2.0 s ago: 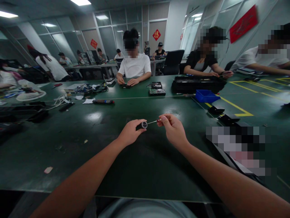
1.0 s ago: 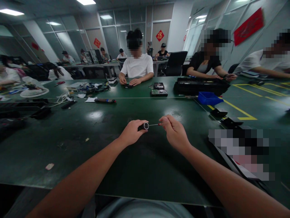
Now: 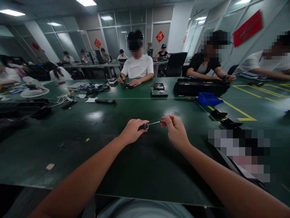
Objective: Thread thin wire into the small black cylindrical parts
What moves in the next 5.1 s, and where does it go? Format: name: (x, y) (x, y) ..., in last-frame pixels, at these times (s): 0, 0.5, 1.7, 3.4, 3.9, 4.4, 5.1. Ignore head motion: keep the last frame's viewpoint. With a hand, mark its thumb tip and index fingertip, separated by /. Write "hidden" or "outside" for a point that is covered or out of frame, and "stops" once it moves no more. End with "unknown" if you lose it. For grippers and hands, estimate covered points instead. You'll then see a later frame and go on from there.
black cylindrical part with silver rim: (144, 127) (145, 127) (145, 128) hidden hidden (29, 120) (126, 116)
left hand: (146, 130)/(149, 122) (146, 131)/(149, 122) (148, 131)/(146, 129) unknown

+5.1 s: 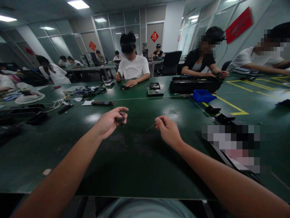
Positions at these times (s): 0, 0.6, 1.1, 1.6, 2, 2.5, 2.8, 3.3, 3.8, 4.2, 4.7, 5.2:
black cylindrical part with silver rim: (121, 117) (137, 126) stops
left hand: (123, 117)/(127, 111) (139, 130)/(141, 124) (141, 129)/(143, 122) (141, 130)/(144, 122) stops

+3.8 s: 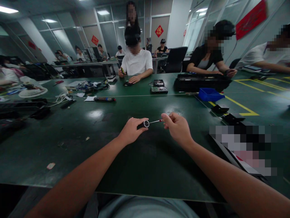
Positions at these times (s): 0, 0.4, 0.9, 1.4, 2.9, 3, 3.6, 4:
black cylindrical part with silver rim: (144, 125) (143, 124) (143, 125) (143, 125) (139, 131) (139, 131) (119, 115) (78, 115)
left hand: (147, 128)/(149, 120) (146, 128)/(148, 120) (146, 128)/(149, 121) (147, 129)/(149, 120) (144, 135)/(144, 130) (143, 134)/(143, 132) (122, 109)/(126, 109) (79, 111)/(82, 109)
right hand: (161, 115)/(163, 123) (159, 118)/(160, 121) (161, 117)/(158, 118) (162, 115)/(161, 117) stops

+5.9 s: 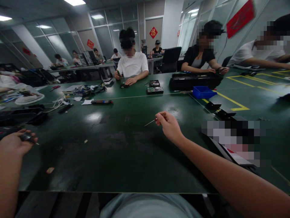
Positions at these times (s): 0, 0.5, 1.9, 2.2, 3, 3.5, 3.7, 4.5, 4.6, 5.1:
black cylindrical part with silver rim: (26, 137) hidden (140, 124) stops
right hand: (157, 114)/(156, 118) (157, 114)/(156, 118) (158, 115)/(156, 117) (156, 115)/(156, 117) (151, 123)/(151, 124) (153, 121)/(149, 119) (153, 122)/(151, 121) (162, 111)/(160, 115) (161, 111)/(159, 115) (159, 114)/(157, 116)

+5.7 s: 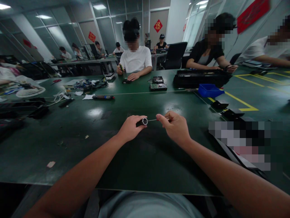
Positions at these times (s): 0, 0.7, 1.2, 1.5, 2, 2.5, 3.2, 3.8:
black cylindrical part with silver rim: (142, 122) (142, 122) (141, 121) (142, 120) (142, 122) (140, 117) (137, 117) (134, 116)
thin metal rod tool with reddish handle: (155, 120) (155, 120) (154, 117) (157, 120) (157, 119) (158, 114) (156, 116) (156, 117)
left hand: (146, 126)/(147, 117) (145, 126)/(147, 118) (145, 125)/(147, 116) (145, 124)/(148, 116) (145, 126)/(148, 118) (143, 120)/(144, 111) (149, 132)/(151, 130) (140, 117)/(142, 117)
right hand: (157, 115)/(163, 123) (159, 115)/(156, 115) (161, 113)/(160, 114) (166, 108)/(164, 114) (165, 110)/(162, 114) (166, 110)/(163, 111) (163, 112)/(160, 113) (162, 112)/(159, 114)

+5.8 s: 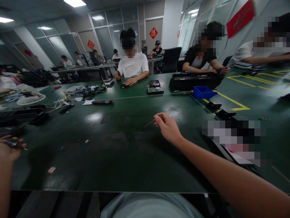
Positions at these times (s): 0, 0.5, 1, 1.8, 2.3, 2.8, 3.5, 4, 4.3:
black cylindrical part with silver rim: hidden hidden (28, 131) (136, 115) (140, 125) stops
thin metal rod tool with reddish handle: (152, 122) (152, 122) (152, 123) (159, 120) (152, 128) (153, 120) (151, 121) stops

